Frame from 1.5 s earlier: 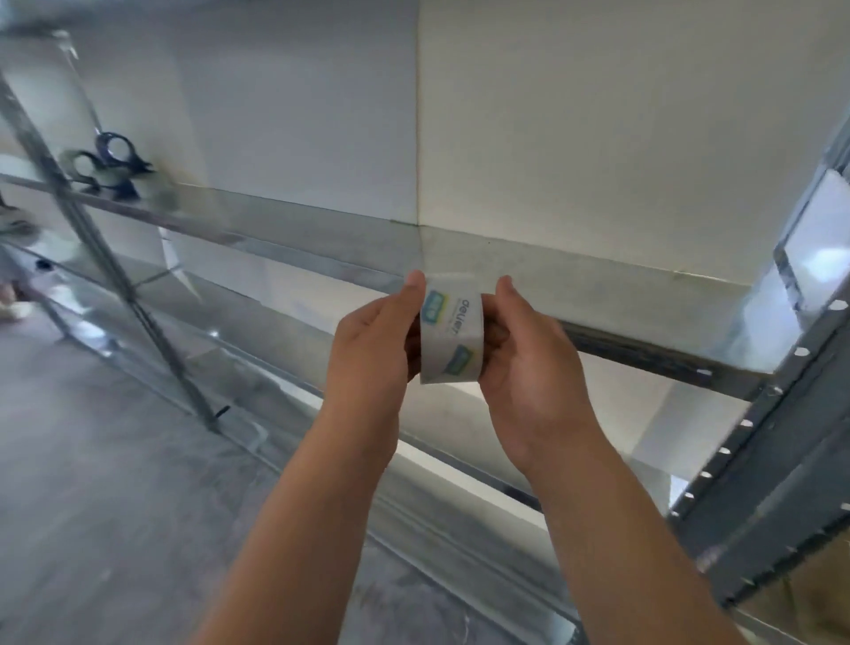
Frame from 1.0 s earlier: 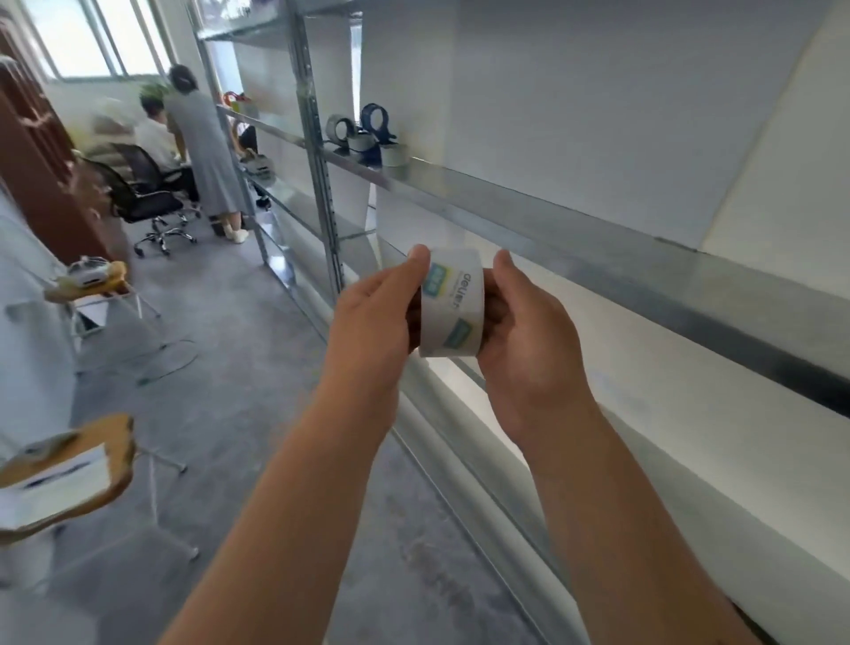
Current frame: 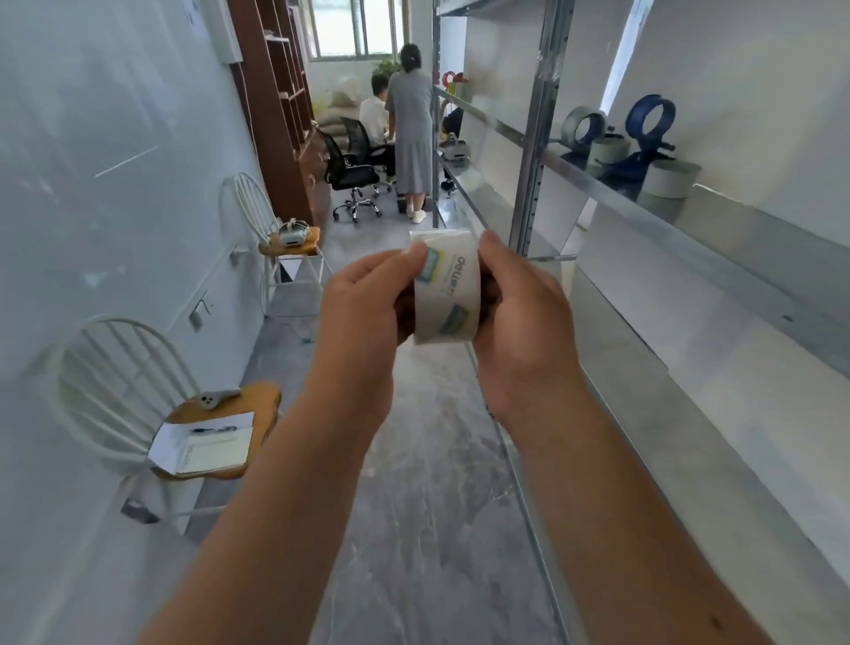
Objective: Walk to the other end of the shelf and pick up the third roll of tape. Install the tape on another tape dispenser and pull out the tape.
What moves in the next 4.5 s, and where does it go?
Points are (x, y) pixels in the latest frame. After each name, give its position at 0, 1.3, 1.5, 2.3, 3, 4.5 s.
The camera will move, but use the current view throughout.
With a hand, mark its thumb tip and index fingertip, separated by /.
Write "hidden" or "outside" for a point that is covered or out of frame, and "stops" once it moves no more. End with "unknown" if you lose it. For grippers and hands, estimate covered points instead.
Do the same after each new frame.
clear tape roll with printed label: (445, 286) (392, 143) (421, 134) (554, 109) (621, 114) (643, 116)
blue tape dispenser: (644, 144) (644, 144) (644, 144) (644, 144) (644, 144) (622, 155)
left hand: (412, 252)/(441, 263) (374, 119)/(393, 135) (409, 114)/(421, 124) (559, 90)/(558, 95) (622, 104)/(622, 104) (633, 98)/(656, 94)
right hand: (483, 239)/(445, 267) (408, 123)/(396, 134) (436, 115)/(425, 128) (565, 96)/(558, 97) (641, 100)/(627, 100) (652, 97)/(676, 95)

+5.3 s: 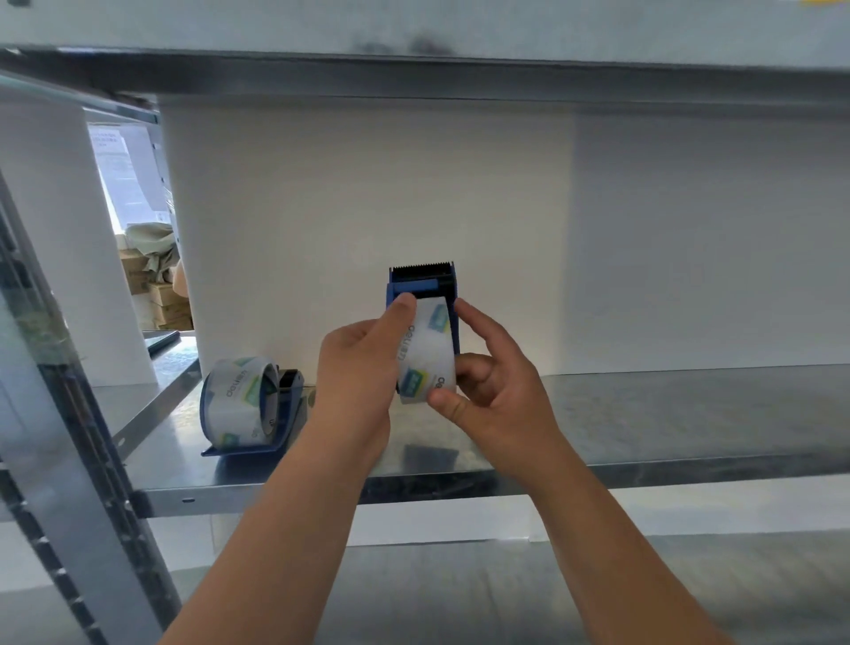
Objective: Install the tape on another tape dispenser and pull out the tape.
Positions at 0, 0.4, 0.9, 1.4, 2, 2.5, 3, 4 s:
clear tape roll with printed label: (425, 350) (440, 369) (428, 388) (422, 392) (428, 399) (426, 398) (440, 413) (433, 423)
blue tape dispenser: (422, 295) (430, 307) (419, 322) (417, 326) (417, 333) (414, 330) (420, 350) (428, 359)
left hand: (406, 297)/(424, 335) (434, 348)/(416, 393) (430, 358)/(429, 406) (434, 364)/(447, 402) (443, 361)/(455, 397) (436, 375)/(442, 392) (468, 424)/(434, 406) (444, 435)/(443, 408)
right hand: (427, 392)/(454, 306) (453, 348)/(448, 327) (431, 386)/(433, 374) (455, 354)/(444, 332) (441, 348)/(429, 352) (457, 328)/(445, 343) (459, 298)/(448, 316) (452, 288)/(452, 301)

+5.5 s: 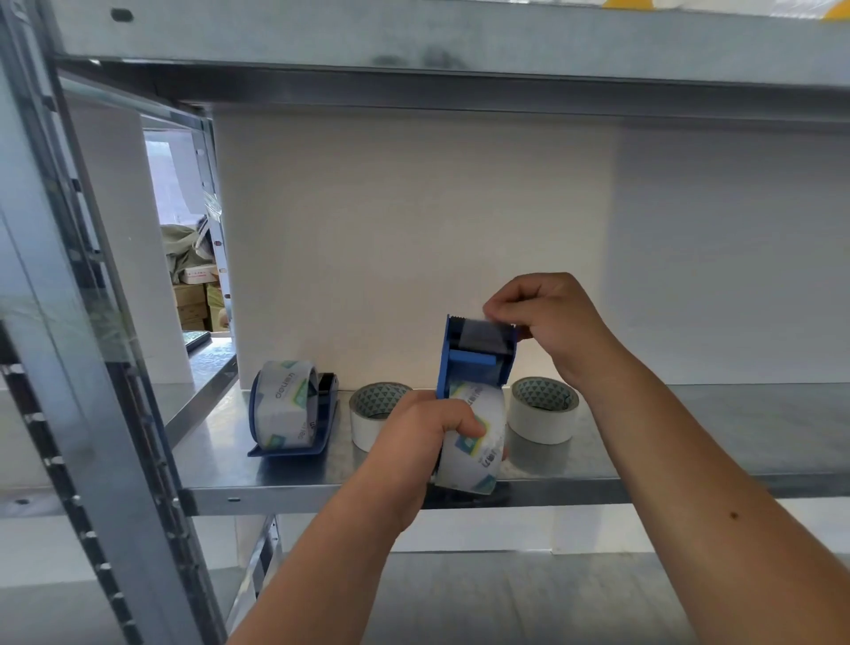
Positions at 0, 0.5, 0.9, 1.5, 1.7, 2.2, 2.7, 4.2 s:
clear tape roll with printed label: (471, 436) (486, 432) (477, 425) (450, 378) (440, 369) (466, 388) (459, 392) (461, 409)
blue tape dispenser: (474, 366) (487, 363) (479, 359) (468, 319) (450, 311) (453, 341) (470, 425) (464, 444)
left hand: (491, 438)/(484, 426) (500, 445)/(490, 434) (485, 439)/(477, 420) (436, 378)/(487, 364) (423, 362)/(474, 350) (463, 390)/(476, 372) (459, 342)/(448, 390) (446, 369)/(434, 362)
right hand: (488, 311)/(487, 312) (490, 256)/(491, 259) (484, 263)/(488, 266) (481, 339)/(480, 345) (490, 327)/(464, 333) (495, 362)/(462, 363) (484, 417)/(461, 403) (515, 379)/(505, 399)

